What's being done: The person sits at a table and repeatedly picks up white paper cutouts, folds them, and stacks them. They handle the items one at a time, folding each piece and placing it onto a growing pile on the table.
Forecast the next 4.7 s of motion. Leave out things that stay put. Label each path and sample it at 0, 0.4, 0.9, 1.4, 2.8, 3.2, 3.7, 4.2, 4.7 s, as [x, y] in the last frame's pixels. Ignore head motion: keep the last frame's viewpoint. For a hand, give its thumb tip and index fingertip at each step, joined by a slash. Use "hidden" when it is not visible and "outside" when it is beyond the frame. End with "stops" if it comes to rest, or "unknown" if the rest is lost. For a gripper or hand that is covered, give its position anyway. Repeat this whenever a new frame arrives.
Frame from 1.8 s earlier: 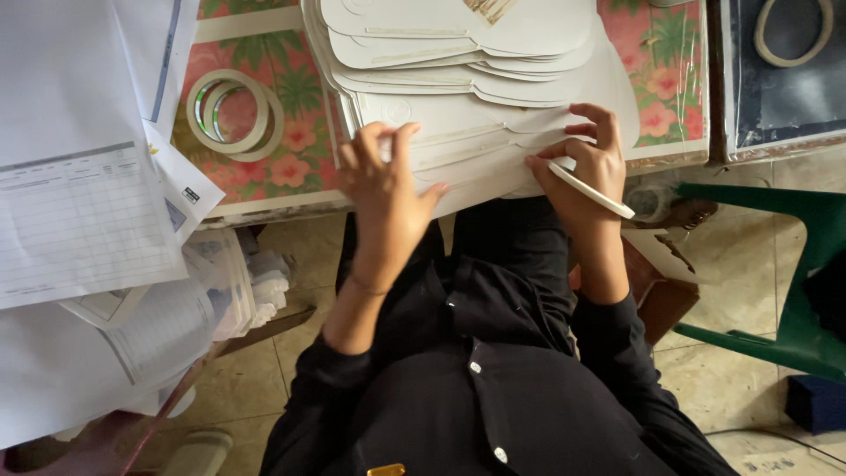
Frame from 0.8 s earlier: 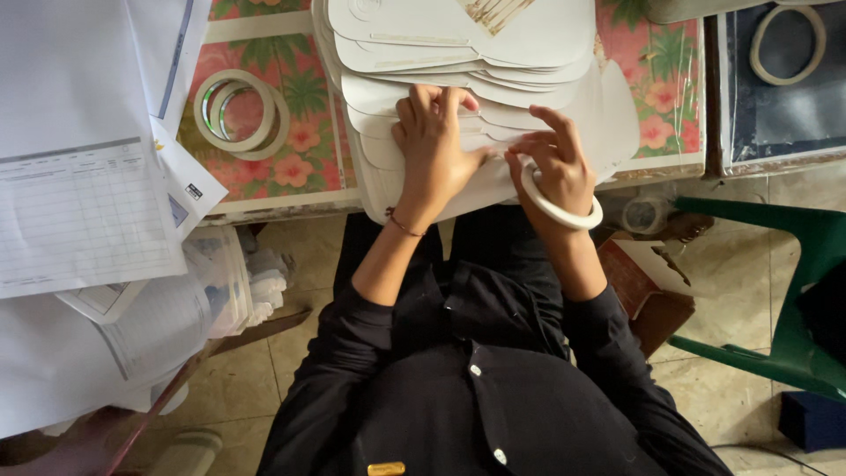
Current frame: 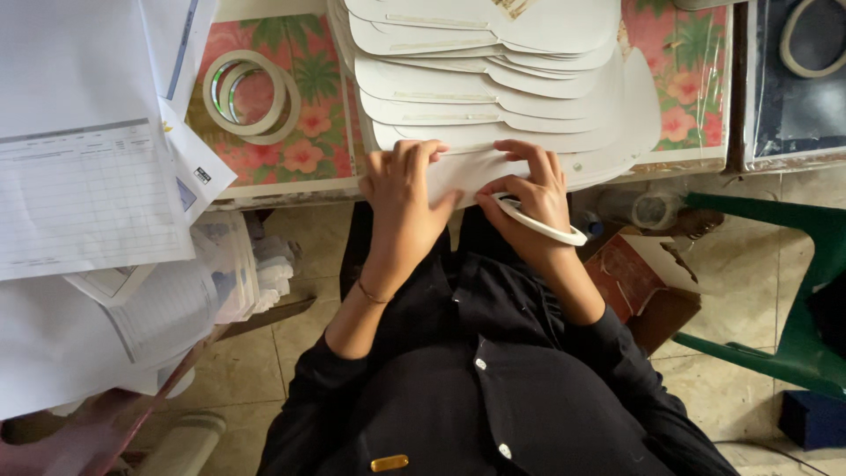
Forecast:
thin white tape roll: [542, 221] [626, 203] [623, 200] [585, 181] [577, 200] [577, 203] [565, 219] [597, 239] [595, 230]
white paper cutout: [482, 167] [510, 165] [512, 125] [502, 114] [503, 104] [508, 103] [505, 108] [511, 112] [512, 110]
left hand: [458, 203]/[443, 152] [466, 206]/[442, 150] [547, 196]/[545, 143] [512, 141]/[487, 94] stops
right hand: [480, 196]/[487, 193] [559, 166]/[572, 167] [567, 156]/[588, 148] [528, 138]/[531, 135] [524, 143]/[530, 147] [520, 143]/[530, 149] [512, 162]/[520, 166] [551, 174]/[556, 181] [556, 169]/[551, 177]

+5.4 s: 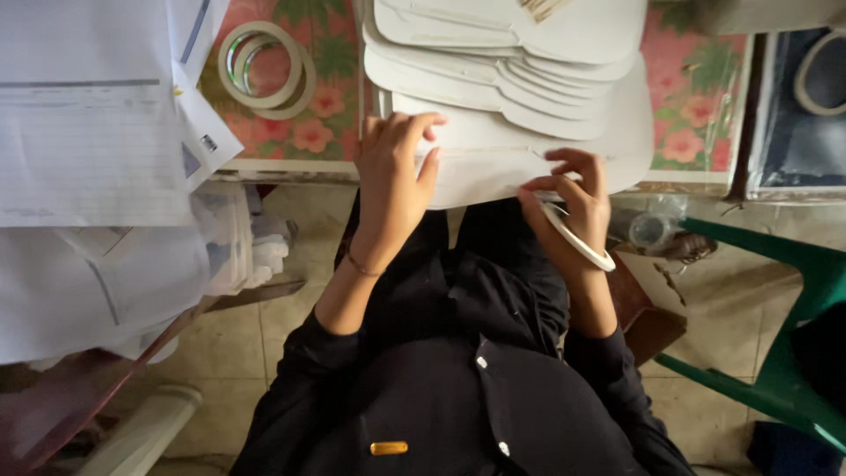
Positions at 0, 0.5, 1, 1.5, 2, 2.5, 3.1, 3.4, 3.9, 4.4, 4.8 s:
thin white tape roll: [576, 235] [521, 227] [620, 213] [624, 227] [588, 203] [578, 233] [521, 237] [573, 240] [609, 223] [592, 193] [585, 203]
white paper cutout: [496, 175] [477, 170] [506, 172] [529, 141] [512, 115] [522, 111] [512, 106] [512, 106] hidden hidden hidden
white paper cutout: hidden hidden hidden hidden hidden [511, 183] [486, 174] [498, 176] [526, 151] [514, 124] [523, 110]
left hand: [435, 157]/[442, 122] [454, 200]/[441, 145] [457, 199]/[445, 146] [495, 143]/[503, 133] [498, 141]/[502, 101] [522, 151]/[505, 102] [446, 203]/[438, 141] [449, 205]/[442, 141] [527, 194]/[541, 140] [489, 130]/[518, 73] [519, 147]/[508, 90]
right hand: [523, 188]/[529, 184] [464, 193]/[471, 190] [556, 176]/[571, 172] [563, 161]/[581, 167] [538, 151]/[544, 135] [541, 169]/[540, 169] [462, 196]/[467, 195] [511, 190]/[521, 186] [554, 176]/[566, 174] [548, 140]/[547, 140] [541, 143]/[546, 148]

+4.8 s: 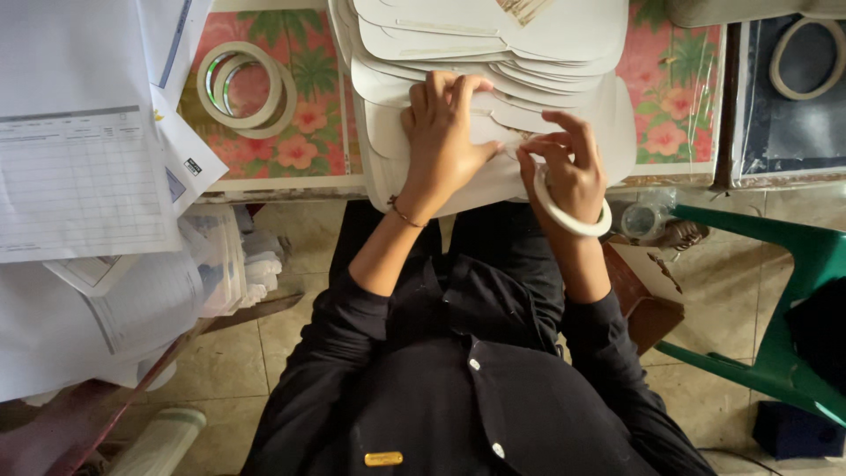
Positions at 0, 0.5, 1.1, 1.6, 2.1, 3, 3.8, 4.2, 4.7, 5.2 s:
thin white tape roll: [571, 202] [543, 231] [577, 229] [599, 219] [585, 193] [576, 234] [514, 243] [604, 220] [615, 218] [586, 200]
white paper cutout: [496, 185] [496, 185] [481, 179] [515, 161] [504, 138] [507, 106] [487, 99] [487, 99] hidden hidden
white paper cutout: hidden hidden hidden hidden hidden [503, 181] [461, 185] [485, 183] [523, 148] [511, 115]
left hand: [502, 149]/[486, 93] [456, 165]/[441, 105] [442, 214]/[418, 147] [506, 194]/[506, 144] [506, 171]/[495, 90] [503, 154]/[488, 82] [441, 217]/[417, 147] [441, 213]/[422, 150] [489, 150]/[491, 148] [501, 154]/[495, 100]
right hand: [522, 145]/[528, 150] [480, 199]/[485, 199] [515, 192]/[516, 185] [544, 178]/[563, 178] [539, 149]/[542, 149] [537, 174]/[541, 172] [453, 207]/[462, 204] [542, 179]/[559, 179] [553, 162]/[570, 164] [538, 151]/[540, 154]

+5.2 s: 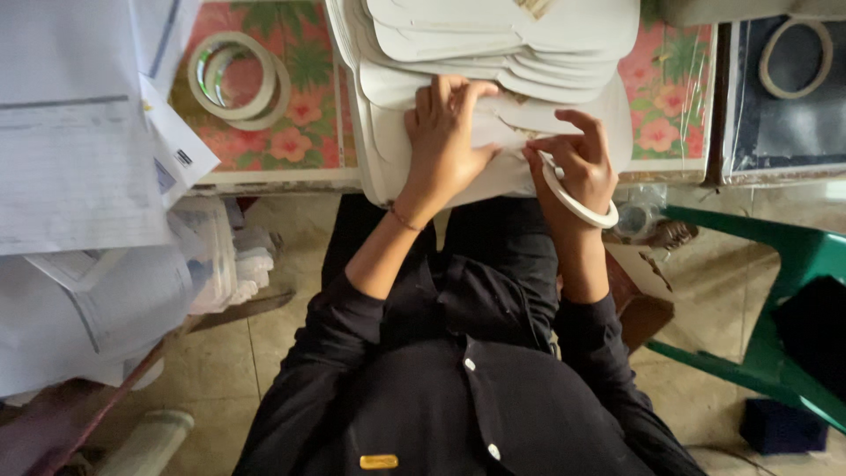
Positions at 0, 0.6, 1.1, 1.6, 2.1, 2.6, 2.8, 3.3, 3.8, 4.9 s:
thin white tape roll: [579, 193] [550, 216] [511, 230] [593, 203] [607, 195] [573, 186] [567, 185] [549, 224] [482, 221] [581, 202]
white paper cutout: [505, 108] [487, 95] [487, 95] hidden hidden hidden hidden hidden hidden hidden
white paper cutout: [502, 180] [502, 180] [460, 173] [493, 170] [518, 125] [493, 116] [489, 108] [487, 101] hidden hidden
white paper cutout: hidden hidden hidden hidden hidden hidden hidden [471, 177] [432, 159] [474, 173]
left hand: [495, 149]/[489, 94] [474, 136]/[469, 89] [436, 210]/[415, 149] [437, 204]/[422, 145] [463, 126]/[464, 134] [481, 145]/[477, 90] [483, 146]/[473, 92] [481, 128]/[474, 89] [414, 184]/[395, 115] [420, 190]/[409, 125]
right hand: [532, 144]/[533, 148] [489, 183]/[491, 181] [452, 197]/[455, 195] [537, 167]/[550, 164] [551, 141]/[557, 144] [520, 139]/[528, 134] [520, 140]/[521, 141] [505, 173]/[508, 168] [421, 186]/[427, 177] [524, 164]/[538, 161]

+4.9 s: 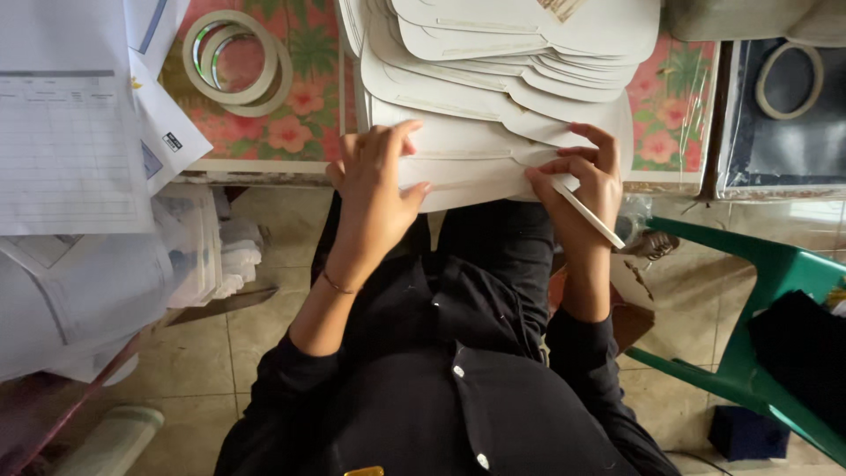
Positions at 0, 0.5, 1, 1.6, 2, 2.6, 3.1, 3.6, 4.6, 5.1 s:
thin white tape roll: [587, 214] [600, 216] [577, 205] [535, 245] [516, 245] [586, 222] [575, 202] [578, 201] [526, 240] [593, 219]
white paper cutout: [482, 178] [518, 137] [508, 115] [491, 116] [491, 116] hidden hidden hidden hidden hidden
white paper cutout: hidden hidden [498, 182] [480, 185] [471, 181] [508, 166] [501, 126] [509, 117] [495, 108] hidden
white paper cutout: hidden hidden hidden hidden hidden hidden hidden [503, 184] [473, 182] [502, 175]
left hand: [425, 193]/[420, 127] [481, 125]/[488, 121] [504, 147]/[490, 92] [445, 163]/[438, 113] [438, 208]/[429, 152] [489, 184]/[501, 146] [469, 126]/[484, 93] [498, 150]/[482, 101] [440, 210]/[429, 141] [474, 197]/[470, 130]
right hand: [531, 172]/[545, 170] [544, 146]/[562, 149] [529, 155]/[534, 152] [472, 212]/[478, 206] [454, 199]/[462, 196] [531, 183]/[548, 181] [526, 144]/[530, 145] [530, 151]/[532, 153] [469, 193]/[485, 206] [539, 181]/[558, 178]

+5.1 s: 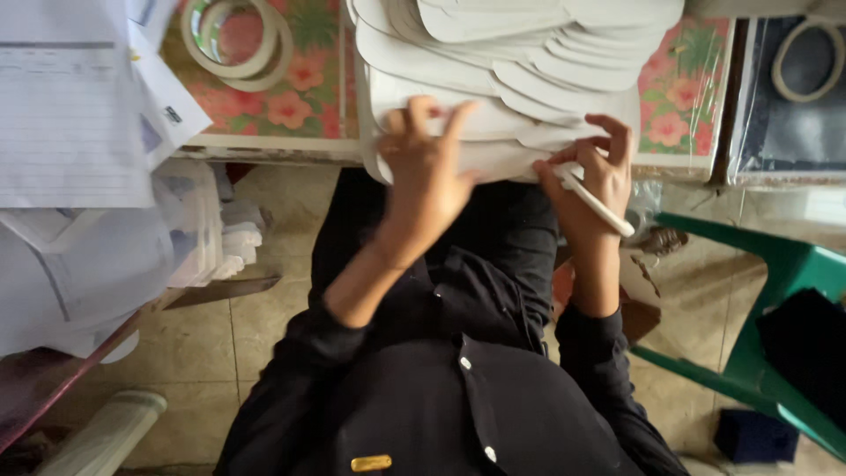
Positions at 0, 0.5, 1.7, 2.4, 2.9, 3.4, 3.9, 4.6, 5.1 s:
thin white tape roll: [595, 202] [584, 184] [569, 228] [508, 212] [554, 221] [590, 206] [588, 201] [607, 206] [576, 180]
white paper cutout: [502, 156] [507, 103] [501, 112] [495, 88] [495, 88] hidden hidden hidden hidden
white paper cutout: hidden hidden [494, 168] [451, 160] [476, 159] [502, 160] [488, 153] [514, 130] [524, 100]
left hand: [474, 180]/[470, 108] [467, 79]/[473, 76] [498, 138]/[483, 80] [426, 179]/[416, 109] [437, 189]/[427, 112] [464, 181]/[463, 115] outside [461, 121]/[485, 90] [498, 135]/[512, 67]
right hand: [540, 164]/[559, 160] [530, 125]/[546, 130] [526, 167]/[534, 171] [449, 182]/[457, 177] [494, 168]/[503, 159] [536, 164]/[555, 155] [534, 166]/[546, 164] [545, 141]/[568, 135] [529, 133]/[533, 127]

